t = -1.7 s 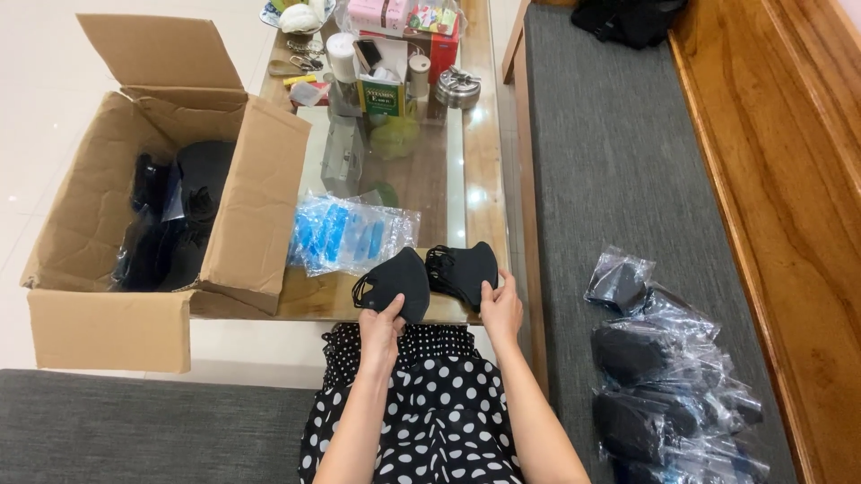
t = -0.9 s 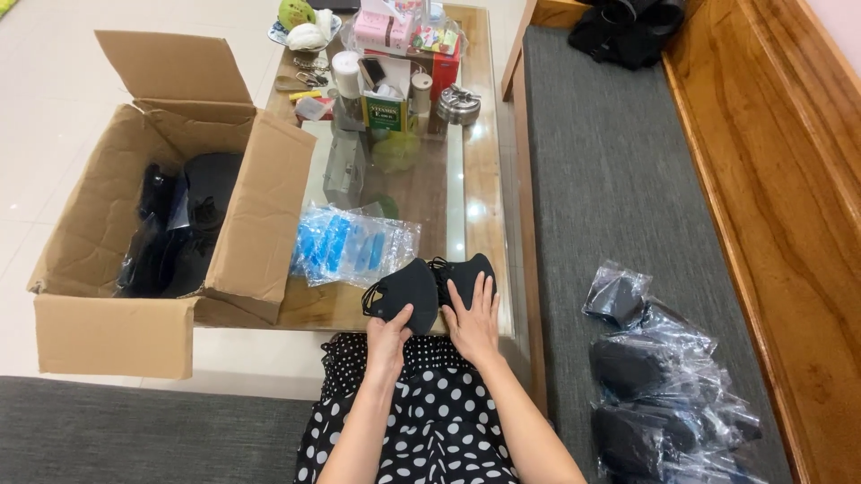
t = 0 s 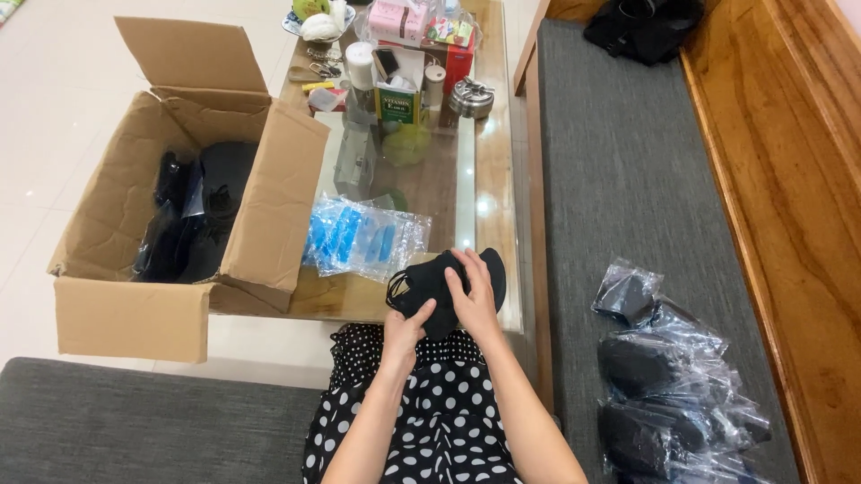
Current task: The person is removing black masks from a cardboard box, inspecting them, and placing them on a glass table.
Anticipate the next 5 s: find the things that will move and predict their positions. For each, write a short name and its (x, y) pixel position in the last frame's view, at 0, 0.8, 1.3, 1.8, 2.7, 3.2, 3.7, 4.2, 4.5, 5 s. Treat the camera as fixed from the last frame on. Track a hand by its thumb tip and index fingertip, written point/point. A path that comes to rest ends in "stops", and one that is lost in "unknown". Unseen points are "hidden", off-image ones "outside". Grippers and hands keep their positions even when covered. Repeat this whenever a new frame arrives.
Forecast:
bunch of black masks: (430, 290) (417, 292) (399, 287) (407, 287) (412, 285) (418, 285) (419, 290) (416, 288) (402, 290) (403, 287)
left hand: (442, 298)/(428, 292) (432, 301)/(420, 294) (410, 297)/(383, 305) (413, 301)/(392, 307) (421, 290)/(399, 292) (427, 289)/(409, 288) (424, 304)/(416, 299) (431, 302)/(416, 294) (410, 301)/(399, 295) (406, 304)/(391, 305)
right hand: (447, 271)/(450, 251) (451, 296)/(448, 288) (493, 288)/(500, 283) (469, 292)/(486, 263) (458, 298)/(467, 273) (462, 279)/(466, 257) (442, 282)/(447, 274) (446, 298)/(443, 293) (469, 285)/(468, 280) (494, 290)/(507, 282)

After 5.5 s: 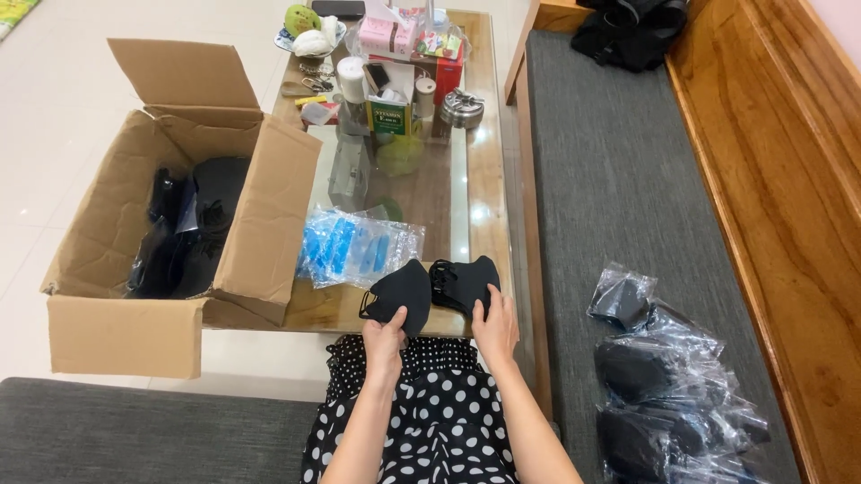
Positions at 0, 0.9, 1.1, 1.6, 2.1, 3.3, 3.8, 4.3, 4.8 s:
bunch of black masks: (402, 296) (417, 299) (422, 300) (408, 301) (410, 303) (397, 302) (401, 300) (405, 299) (409, 302)
left hand: (410, 308)/(390, 310) (416, 312)/(405, 313) (423, 312)/(413, 309) (417, 313)/(410, 312) (424, 312)/(412, 306) (399, 314)/(384, 311) (401, 314)/(389, 309) (406, 314)/(392, 308) (412, 317)/(398, 311)
right hand: (482, 301)/(490, 288) (460, 284)/(466, 271) (444, 283)/(452, 266) (430, 304)/(432, 296) (445, 297)/(441, 290) (491, 297)/(503, 284) (489, 295)/(493, 283) (472, 290)/(469, 285) (432, 311)/(430, 308)

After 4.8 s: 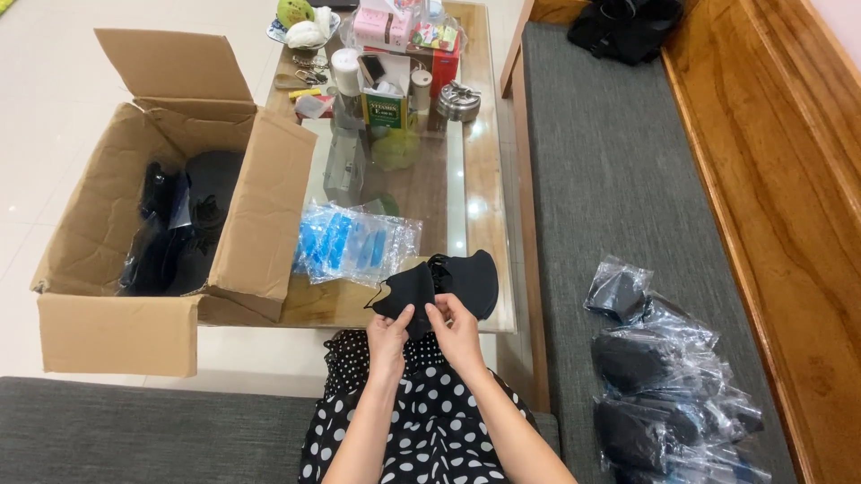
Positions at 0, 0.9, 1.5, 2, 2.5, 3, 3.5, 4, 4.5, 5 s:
stack of black masks: (468, 281) (465, 277) (462, 277) (458, 280) (460, 284) (457, 291) (459, 290) (450, 320) (468, 321) (464, 324)
left hand: (410, 311)/(397, 305) (409, 315)/(384, 299) (406, 318)/(388, 302) (443, 297)/(434, 249) (446, 297)/(461, 270) (442, 307)/(458, 268) (448, 299)/(422, 261) (426, 311)/(442, 310) (415, 288)/(414, 281) (388, 267)/(384, 261)
right hand: (431, 304)/(430, 302) (481, 288)/(503, 278) (468, 292)/(499, 280) (454, 295)/(487, 273) (451, 302)/(467, 285) (451, 305)/(460, 289) (460, 302)/(472, 291) (459, 320)/(460, 312) (476, 317)/(478, 307) (472, 325)/(471, 315)

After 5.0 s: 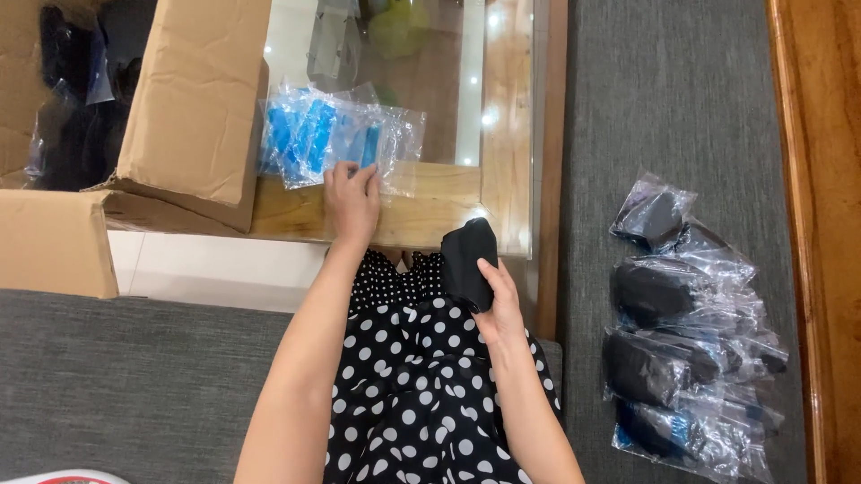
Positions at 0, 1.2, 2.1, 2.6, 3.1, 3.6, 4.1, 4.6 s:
stack of black masks: (470, 263) (455, 239) (443, 210) (451, 209) (483, 212) (462, 227) (459, 225) (431, 272)
clear plastic bag with blue strip: (375, 148) (387, 152) (405, 177) (425, 177) (462, 174) (442, 202) (459, 220) (433, 270)
clear plastic bag with blue strip: hidden (365, 141) (384, 169) (380, 180) (374, 166) stops
left hand: (377, 180)/(373, 172) (392, 192)/(393, 194) (414, 220)/(417, 217) (377, 207)/(383, 192) (387, 202)/(355, 163) (433, 232)/(441, 220) (451, 268)/(450, 244) (421, 263)/(427, 248)
right hand: (478, 258)/(478, 244) (460, 232)/(465, 225) (444, 193)/(449, 202) (447, 196)/(458, 201) (485, 199)/(496, 205) (485, 207)/(475, 218) (471, 224)/(468, 207) (452, 253)/(464, 233)

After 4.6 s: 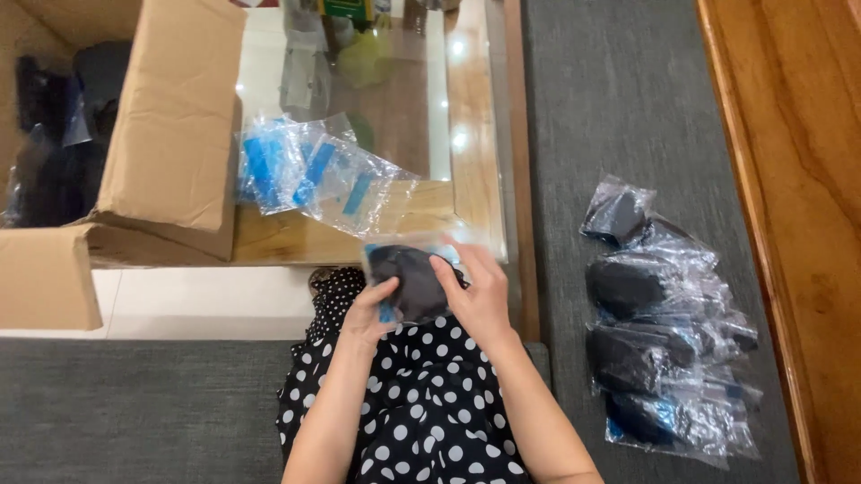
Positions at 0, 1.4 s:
stack of black masks: (413, 281) (607, 287)
clear plastic bag with blue strip: (414, 278) (609, 290)
left hand: (403, 275)/(408, 261) (391, 296)/(399, 277)
right hand: (431, 259)/(441, 240) (596, 298)/(617, 298)

